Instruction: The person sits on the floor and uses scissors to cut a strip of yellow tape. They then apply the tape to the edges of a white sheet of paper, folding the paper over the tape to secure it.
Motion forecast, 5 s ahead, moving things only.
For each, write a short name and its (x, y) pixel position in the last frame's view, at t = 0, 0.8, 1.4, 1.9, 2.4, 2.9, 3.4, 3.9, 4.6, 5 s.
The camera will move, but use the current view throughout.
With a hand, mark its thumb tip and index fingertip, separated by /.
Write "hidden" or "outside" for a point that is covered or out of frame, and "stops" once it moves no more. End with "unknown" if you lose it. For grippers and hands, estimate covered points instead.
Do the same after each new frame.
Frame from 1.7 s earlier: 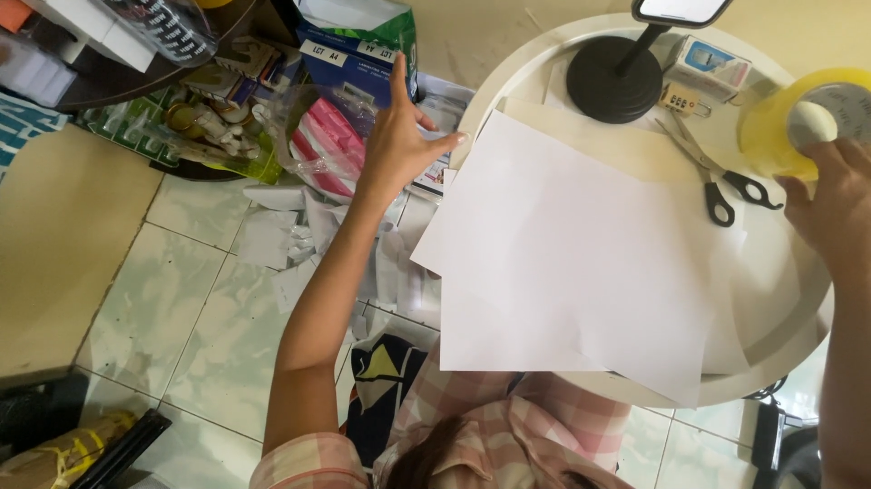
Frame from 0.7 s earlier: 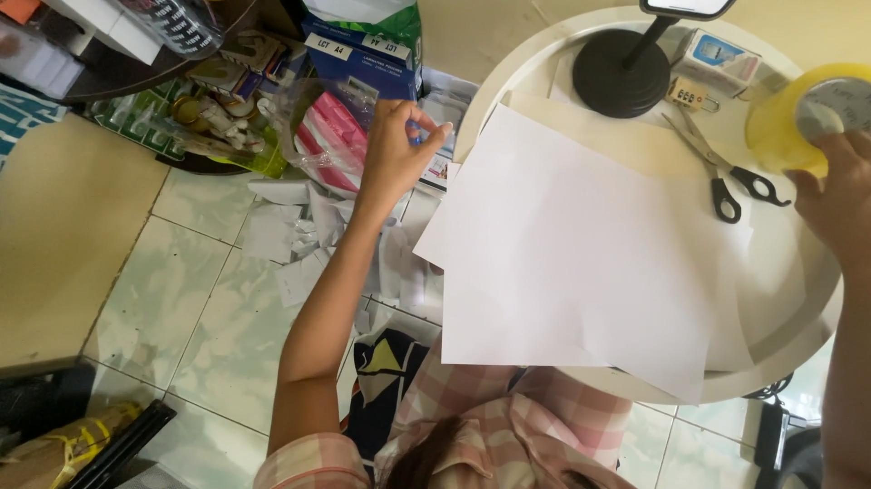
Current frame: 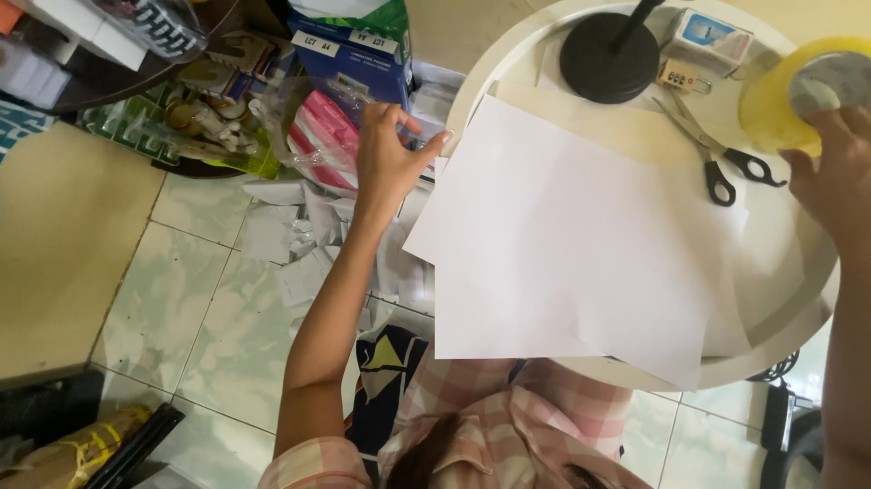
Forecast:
white paper sheet: (574, 236) (597, 235) (606, 227) (606, 199) (705, 170) (686, 242) (670, 180) (666, 177) (659, 173) (653, 168)
white paper sheet: (524, 322) (546, 318) (554, 315) (536, 294) (596, 266) (620, 349) (659, 337) (653, 346) (655, 336) (650, 332)
black-handled scissors: (716, 149) (719, 148) outside hidden hidden outside hidden hidden hidden hidden
left hand: (447, 139)/(416, 138) (466, 223)/(443, 214) (465, 236)/(456, 208) (499, 193)/(483, 153) (516, 211)/(503, 98) (533, 306)/(536, 222) (597, 356)/(576, 274) (576, 313)/(580, 234) (571, 331)/(583, 267) (574, 335)/(579, 268)
right hand: (798, 157)/(818, 116) (719, 181)/(747, 137) (868, 146)/outside (850, 120)/(834, 75) (798, 142)/(784, 100) (737, 180)/(740, 148) (710, 123)/(721, 98) unknown

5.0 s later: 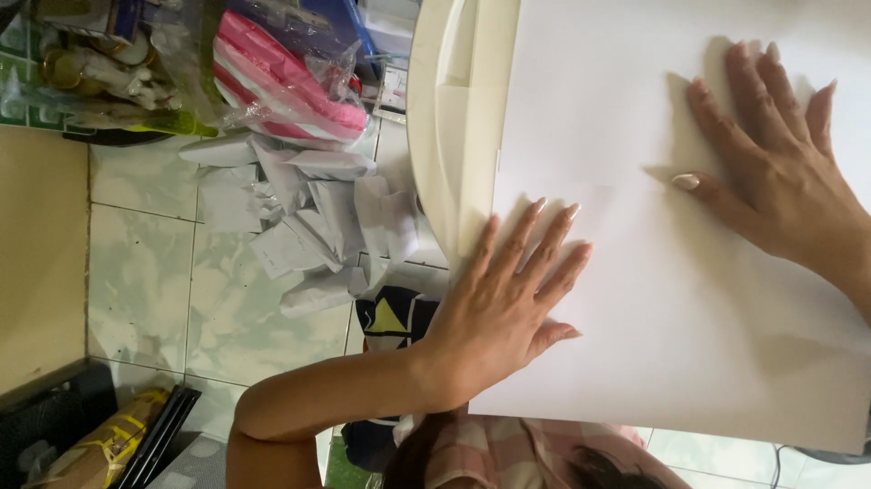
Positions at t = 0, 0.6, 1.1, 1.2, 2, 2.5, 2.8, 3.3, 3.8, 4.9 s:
left hand: (580, 328)/(585, 240) (599, 318)/(592, 214) (600, 318)/(596, 214) (600, 317)/(595, 213) (601, 320)/(597, 215) (601, 318)/(598, 215) (600, 317)/(598, 213) (604, 318)/(601, 209) (592, 283)/(555, 181) (599, 283)/(556, 168)
right hand: (688, 178)/(696, 89) (682, 182)/(690, 92) (684, 179)/(692, 89) (685, 178)/(692, 87) (692, 181)/(698, 89) (691, 183)/(698, 87) (692, 183)/(697, 85) (689, 185)/(695, 88) (687, 189)/(690, 92) outside

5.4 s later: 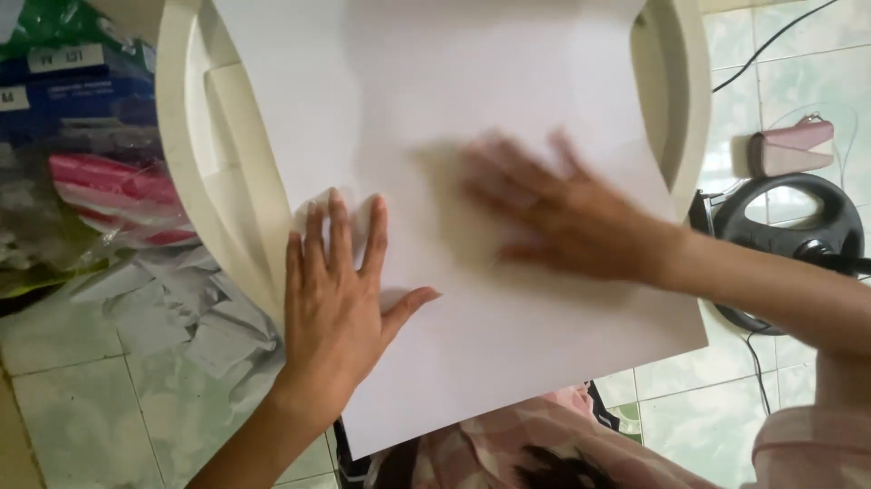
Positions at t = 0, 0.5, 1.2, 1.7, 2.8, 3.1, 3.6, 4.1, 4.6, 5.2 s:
clear tape strip: hidden hidden (167, 193) (167, 199) (337, 218) (337, 222) (342, 215) (345, 209) (343, 205) (357, 199)
left hand: (436, 287)/(374, 196) (428, 291)/(333, 201) (427, 286)/(346, 207) (422, 275)/(341, 199) (313, 222)/(263, 133) (314, 227)/(269, 134) (319, 219)/(284, 132) (316, 210)/(295, 130) (322, 211)/(301, 133) (339, 177)/(321, 157)
right hand: (504, 249)/(467, 177) (543, 242)/(502, 166) (176, 187)/(164, 184) (170, 195)/(164, 192) (363, 207)/(376, 212) (365, 212)/(379, 212) (365, 207)/(377, 204) (367, 201)/(373, 195) (360, 202)/(373, 191) (379, 199)/(380, 186)

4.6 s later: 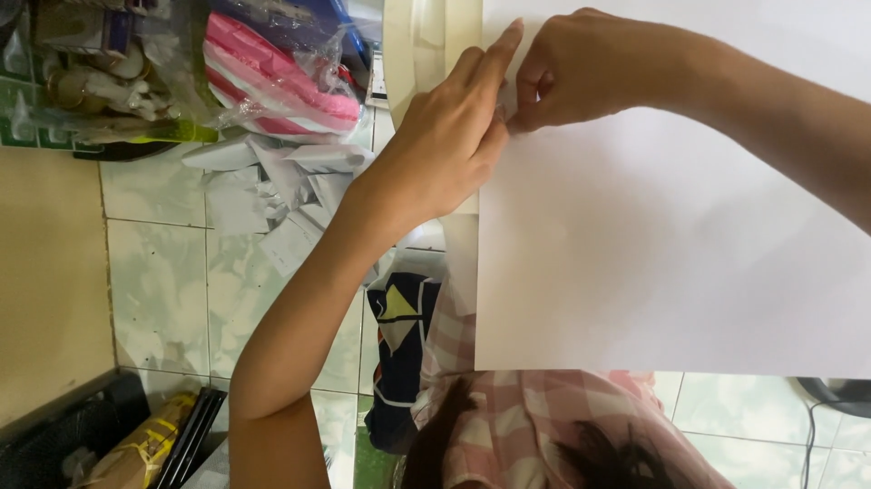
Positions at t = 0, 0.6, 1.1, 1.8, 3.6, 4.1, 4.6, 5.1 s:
left hand: (489, 121)/(512, 26) (512, 92)/(511, 62) (515, 103)/(521, 83) (512, 117)/(514, 89) unknown
right hand: (522, 125)/(533, 119) (540, 129)/(543, 117) (541, 135)/(539, 130) (538, 133)/(544, 147) (532, 133)/(538, 124) (526, 140)/(536, 128) (546, 105)/(544, 125) (605, 96)/(573, 86)

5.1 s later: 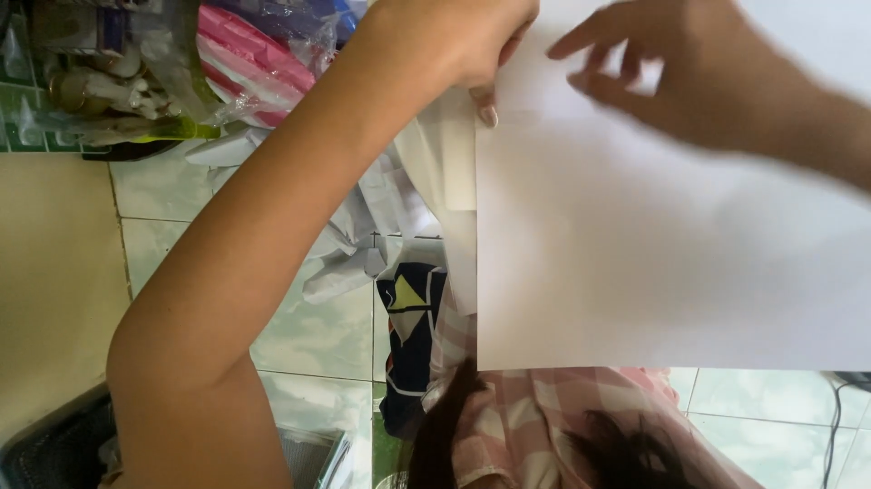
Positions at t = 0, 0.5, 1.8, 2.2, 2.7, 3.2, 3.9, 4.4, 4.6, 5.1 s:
clear tape strip: hidden hidden hidden (329, 26) (346, 40) (530, 115) (560, 114) (573, 124) (580, 136) (580, 141)
left hand: (492, 125)/(493, 68) (484, 126)/(486, 68) (545, 192)/(480, 108) (331, 39)/(302, 17) (340, 52)/(332, 70) (490, 124)/(491, 117) (529, 145)/(539, 124) (552, 189)/(505, 77) (526, 187)/(518, 101) (544, 202)/(562, 144)
right hand: (594, 80)/(560, 70) (555, 184)/(516, 114) (541, 196)/(506, 130) (537, 190)/(501, 129) (530, 188)/(496, 127) (572, 151)/(581, 62) (594, 131)/(599, 127) (611, 130)/(614, 134) (614, 132)/(623, 136) (606, 141)/(627, 143)

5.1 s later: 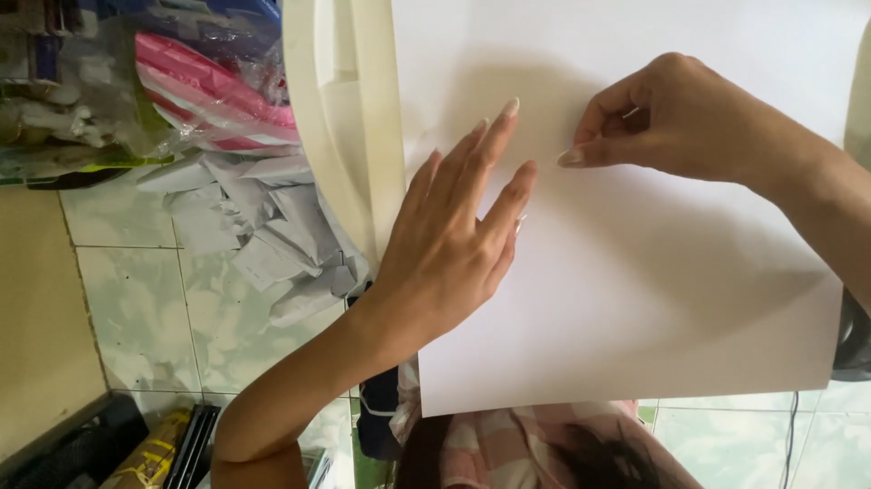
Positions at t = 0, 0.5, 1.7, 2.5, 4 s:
clear tape strip: (547, 163) (549, 157) (546, 147) (529, 133) hidden
left hand: (513, 224)/(527, 169) (527, 208)/(531, 152) (556, 227)/(533, 146) (553, 237)/(516, 131) (538, 127)/(567, 96)
right hand: (571, 163)/(593, 164) (570, 157)/(590, 157) (565, 146)/(609, 143) (578, 236)/(585, 142) (665, 168)/(673, 65)

